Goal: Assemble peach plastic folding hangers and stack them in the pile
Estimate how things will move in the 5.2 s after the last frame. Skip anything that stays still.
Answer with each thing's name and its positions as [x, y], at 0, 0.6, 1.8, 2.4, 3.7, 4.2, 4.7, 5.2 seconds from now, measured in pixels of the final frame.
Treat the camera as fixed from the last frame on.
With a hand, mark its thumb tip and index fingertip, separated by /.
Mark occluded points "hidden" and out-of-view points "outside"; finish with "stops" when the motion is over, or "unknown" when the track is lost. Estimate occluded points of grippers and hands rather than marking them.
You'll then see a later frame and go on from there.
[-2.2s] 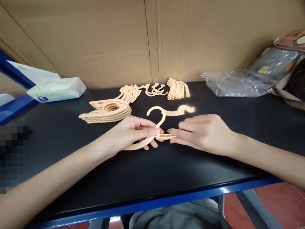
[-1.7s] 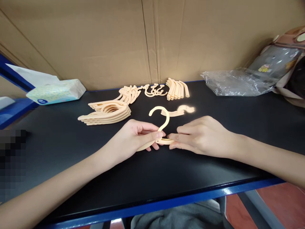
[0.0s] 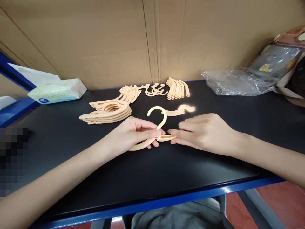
peach hanger half with large hook: [149, 142] [151, 141] [149, 136] [148, 141] [153, 138] [153, 138] [152, 140] [152, 135]
peach curved hanger arm: [171, 137] [171, 139] [173, 134] [173, 136] [175, 139] [174, 139] [175, 138] [177, 137]
left hand: [164, 133]/[166, 138] [164, 133]/[167, 134] [162, 126]/[167, 126] [163, 134]/[167, 136] [164, 131]/[169, 134] [165, 130]/[168, 135] [163, 131]/[168, 135] [163, 141]/[153, 141]
right hand: [173, 139]/[175, 132] [172, 143]/[171, 136] [173, 137]/[173, 132] [172, 139]/[176, 133] [171, 142]/[184, 141] [171, 142]/[182, 142] [171, 142]/[185, 143] [171, 147]/[186, 139]

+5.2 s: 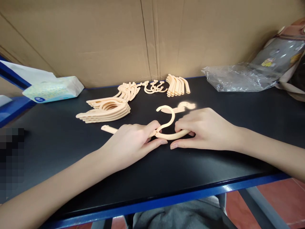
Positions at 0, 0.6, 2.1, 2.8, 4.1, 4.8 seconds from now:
peach hanger half with large hook: [152, 134] [152, 131] [176, 119] [182, 117] [175, 119] [180, 113]
peach curved hanger arm: [177, 135] [173, 119] [184, 134] [187, 133] [185, 132] [173, 138]
small peach hanger extension: [180, 110] [180, 110] [180, 110] [178, 109] [168, 130] [153, 126]
left hand: [163, 139]/[152, 139] [162, 136]/[147, 138] [159, 135]/[167, 131] [163, 137]/[172, 134] [165, 136]/[168, 127] [158, 128]/[158, 125]
right hand: [171, 146]/[186, 137] [182, 121]/[177, 117] [181, 118]/[173, 118] [190, 106]/[191, 108] [174, 123]/[176, 132] [175, 139]/[181, 140]

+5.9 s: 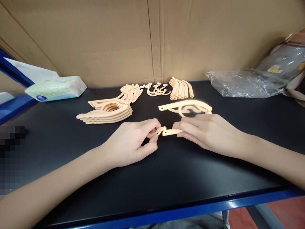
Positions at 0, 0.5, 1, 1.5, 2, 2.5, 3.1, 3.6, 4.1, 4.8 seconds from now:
peach hanger half with large hook: [187, 102] [184, 102] [185, 103] [184, 111] [183, 116] [183, 114] [183, 112] [180, 111] [176, 111] [177, 112]
peach curved hanger arm: [176, 132] [173, 135] [174, 135] [174, 137] [174, 138] [174, 139] [174, 138] [172, 140] [181, 131] [181, 141]
small peach hanger extension: [154, 133] [157, 137] [156, 136] [157, 139] [157, 140] [156, 141] [156, 143] hidden hidden [136, 133]
left hand: [153, 137]/[156, 138] [168, 141]/[156, 140] [169, 143]/[149, 140] [166, 145]/[146, 141] [166, 144]/[148, 139] [166, 145]/[147, 142] [169, 151]/[148, 145] [169, 146]/[154, 146] [163, 137]/[150, 139] [157, 146]/[153, 146]
right hand: [179, 134]/[177, 131] [178, 136]/[173, 132] [178, 137]/[172, 132] [180, 140]/[170, 138] [178, 143]/[170, 143] [178, 143]/[170, 143] [179, 142]/[170, 141] [178, 142]/[168, 140] [189, 117]/[183, 118] [184, 125]/[178, 122]

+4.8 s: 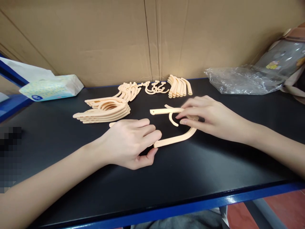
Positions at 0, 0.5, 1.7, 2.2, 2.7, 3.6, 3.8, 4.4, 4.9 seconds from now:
peach hanger half with large hook: [175, 110] [178, 107] [182, 98] [184, 93] [175, 106] [173, 116] [173, 117] [166, 132] [158, 143]
peach curved hanger arm: [179, 139] [180, 134] [177, 133] [173, 130] [170, 131] [169, 136] [165, 138] [148, 147] [149, 128]
small peach hanger extension: [133, 131] [154, 112] [166, 120] [161, 121] [157, 121] [161, 120] [160, 120] [155, 127] [159, 124]
left hand: [155, 144]/[151, 145] [152, 132]/[158, 134] [158, 138]/[164, 131] [158, 136]/[166, 132] [157, 128]/[158, 119] [155, 125]/[154, 116] [152, 122]/[153, 116] [156, 131]/[158, 121] [156, 130]/[162, 125]
right hand: [182, 122]/[177, 120] [184, 118]/[178, 117] [185, 113]/[181, 110] [188, 110]/[181, 111] [183, 120]/[176, 119] [179, 133]/[172, 131] [178, 137]/[171, 134] [170, 151]/[159, 142] [175, 134]/[170, 124]

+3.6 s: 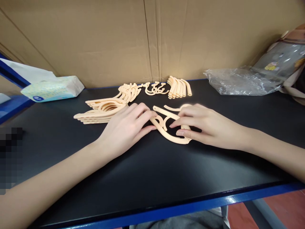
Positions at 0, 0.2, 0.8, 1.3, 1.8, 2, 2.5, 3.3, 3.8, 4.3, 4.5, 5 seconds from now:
peach hanger half with large hook: [173, 116] [173, 118] [166, 133] [158, 144] [152, 147] [148, 156] [147, 155] [151, 147] [154, 139] [153, 137] stops
peach curved hanger arm: [169, 137] [165, 138] [147, 147] [149, 128] [157, 118] [158, 118] [157, 118] [157, 117] [159, 116] [161, 116] stops
small peach hanger extension: [161, 121] [160, 120] [155, 127] [159, 125] [158, 123] [159, 122] [158, 123] hidden hidden hidden hidden hidden
small peach hanger extension: [182, 108] [182, 108] [182, 108] [182, 108] [182, 108] [182, 108] [182, 110] [179, 119] [182, 120] [181, 120] [182, 120] [182, 117]
left hand: [155, 126]/[154, 117] [152, 122]/[152, 117] [156, 132]/[158, 122] [156, 130]/[161, 125] [153, 124]/[155, 126] [151, 125]/[155, 127] [147, 126]/[153, 129] [164, 150]/[165, 144] [161, 141]/[162, 140] [160, 139]/[158, 139] [160, 135]/[153, 139] [162, 138]/[158, 139]
right hand: [178, 134]/[172, 131] [178, 138]/[171, 134] [170, 151]/[159, 143] [175, 135]/[169, 124] [173, 143]/[174, 140] [178, 142]/[178, 138] [190, 110]/[187, 114] [190, 126]/[184, 129] [183, 120]/[182, 122] [185, 118]/[184, 121] [184, 118]/[184, 121] [182, 119]/[184, 121]

